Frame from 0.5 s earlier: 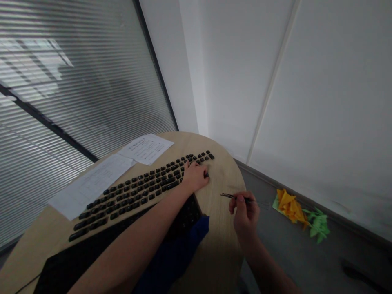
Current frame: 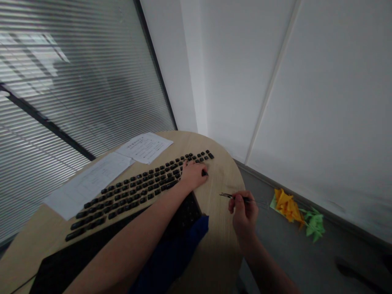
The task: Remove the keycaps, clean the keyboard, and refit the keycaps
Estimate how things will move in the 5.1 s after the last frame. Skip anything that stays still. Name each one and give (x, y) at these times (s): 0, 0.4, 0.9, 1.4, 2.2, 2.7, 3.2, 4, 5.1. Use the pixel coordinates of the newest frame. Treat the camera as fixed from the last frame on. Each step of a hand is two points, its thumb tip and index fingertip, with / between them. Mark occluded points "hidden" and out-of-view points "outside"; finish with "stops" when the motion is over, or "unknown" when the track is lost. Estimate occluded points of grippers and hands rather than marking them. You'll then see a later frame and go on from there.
keycap puller: (241, 198) (240, 198) (233, 198) outside outside outside outside outside outside
tall black keycap: (205, 172) (203, 173) (208, 182) stops
left hand: (207, 177)/(206, 173) (206, 178)/(204, 172) (96, 201)/(100, 199) outside outside outside outside outside outside
right hand: (237, 195)/(235, 200) (236, 195)/(233, 200) (226, 199)/(227, 198) outside outside outside outside outside outside

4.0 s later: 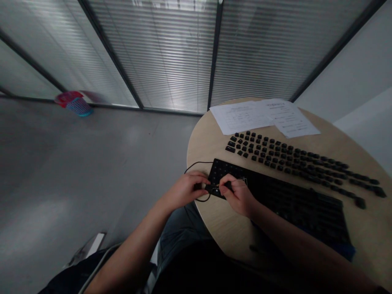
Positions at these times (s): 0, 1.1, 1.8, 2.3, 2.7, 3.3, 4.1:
keycap puller: (228, 185) (225, 189) (275, 176) (269, 192) (268, 193) (233, 185) (244, 187)
small black keycap: (209, 188) (210, 188) (219, 158) (226, 152) stops
left hand: (209, 192)/(212, 187) (209, 190)/(212, 188) (218, 160)/(220, 158) (223, 155)/(225, 152) (223, 154)/(225, 150) (214, 195)/(219, 188) (221, 184)/(223, 182)
right hand: (219, 185)/(221, 189) (216, 192)/(218, 193) (261, 176)/(261, 178) (257, 191)/(257, 195) (256, 192)/(256, 195) (223, 189)/(223, 192) (234, 187)/(233, 190)

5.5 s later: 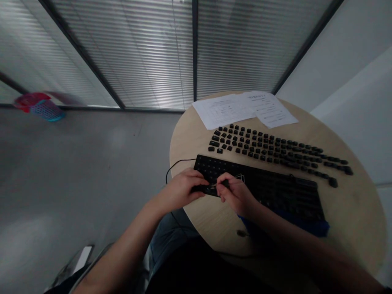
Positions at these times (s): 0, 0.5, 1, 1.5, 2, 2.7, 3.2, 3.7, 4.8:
keycap puller: (225, 183) (225, 187) (221, 184) (231, 184) (267, 176) (282, 187) (258, 189) (241, 199) (320, 185)
small black keycap: hidden (209, 190) (209, 190) (206, 187) (230, 165) (226, 151) stops
black spacebar keycap: hidden hidden hidden hidden hidden (223, 193) (223, 193) (225, 194) (238, 161)
left hand: (205, 192)/(210, 185) (208, 191)/(210, 189) (205, 193)/(209, 188) (208, 191)/(210, 188) (233, 168)/(235, 166) (223, 152)/(225, 149) (220, 182)/(225, 178) (222, 195)/(225, 191) (232, 164)/(237, 160)
right hand: (217, 186)/(217, 190) (215, 192)/(216, 195) (213, 190)/(214, 192) (220, 190)/(220, 193) (260, 176)/(259, 178) (271, 184)/(269, 187) (247, 191)/(247, 194) (234, 201)/(235, 203) (302, 184)/(302, 186)

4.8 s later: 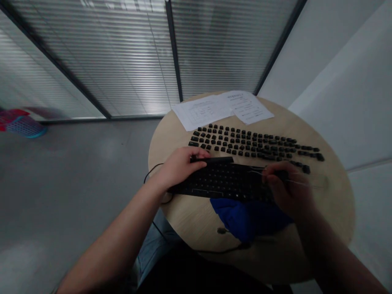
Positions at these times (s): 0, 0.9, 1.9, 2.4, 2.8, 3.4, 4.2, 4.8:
keycap puller: (279, 175) (287, 173) (288, 175) (268, 183) (245, 190) (240, 201) (327, 177) (313, 176)
black spacebar keycap: (213, 160) (226, 155) stops
small black keycap: hidden hidden hidden hidden hidden (229, 198) (245, 159) (248, 159)
left hand: (205, 164)/(210, 159) (218, 155)/(221, 152) (225, 164)/(228, 155) (227, 164)/(231, 157) (223, 195)/(228, 188) (227, 201)/(230, 196) (241, 162)/(241, 159) (243, 160)/(244, 155)
right hand: (264, 176)/(265, 177) (277, 173)/(277, 175) (285, 170)/(281, 176) (254, 184)/(254, 187) (236, 195)/(236, 198) (233, 204)/(234, 205) (316, 173)/(308, 177) (299, 172)/(296, 175)

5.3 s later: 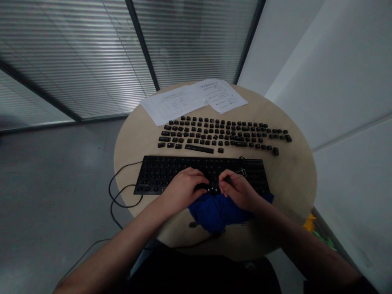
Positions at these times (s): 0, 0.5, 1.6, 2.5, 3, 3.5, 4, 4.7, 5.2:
keycap puller: (228, 179) (221, 193) (298, 159) (259, 173) (240, 180) (229, 190) (229, 192) (265, 172) (286, 165)
small black keycap: (209, 189) (209, 191) (228, 146) (229, 150) stops
small black keycap: hidden hidden hidden hidden (216, 188) (216, 188) (215, 189) (231, 164) (235, 149)
left hand: (204, 191)/(209, 185) (206, 194)/(210, 188) (228, 149)/(229, 147) (221, 147)/(223, 141) (210, 183)/(214, 179) (212, 194)/(215, 188) (212, 193)/(214, 189) (228, 167)/(229, 164) (234, 151)/(234, 148)
right hand: (218, 184)/(219, 186) (213, 196)/(214, 196) (285, 156)/(281, 159) unknown

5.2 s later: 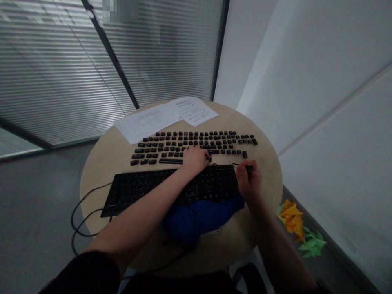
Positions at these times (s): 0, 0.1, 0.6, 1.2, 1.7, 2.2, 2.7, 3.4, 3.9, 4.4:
keycap puller: (248, 167) (246, 169) (227, 183) (208, 197) (208, 201) (207, 202) (219, 188) (259, 169) (255, 167) (234, 183)
small black keycap: (209, 158) (208, 159) (198, 171) (206, 161) (206, 161) (206, 161) (206, 161) hidden hidden hidden
small black keycap: hidden hidden hidden (198, 200) (198, 200) (198, 200) (196, 193) (215, 157) stops
left hand: (208, 160)/(208, 157) (207, 161)/(207, 157) (199, 174)/(203, 169) (195, 208)/(197, 195) (195, 206)/(197, 199) (193, 204)/(196, 199) (198, 195)/(199, 192) (214, 160)/(214, 157) (214, 159)/(213, 156) (203, 167)/(206, 163)
right hand: (239, 167)/(239, 168) (236, 169)/(238, 169) (217, 184)/(220, 187) (201, 201)/(202, 203) (201, 204)/(203, 206) (200, 206)/(201, 207) (211, 189)/(213, 192) (257, 166)/(252, 170) (254, 164)/(250, 169) (227, 183)/(227, 187)

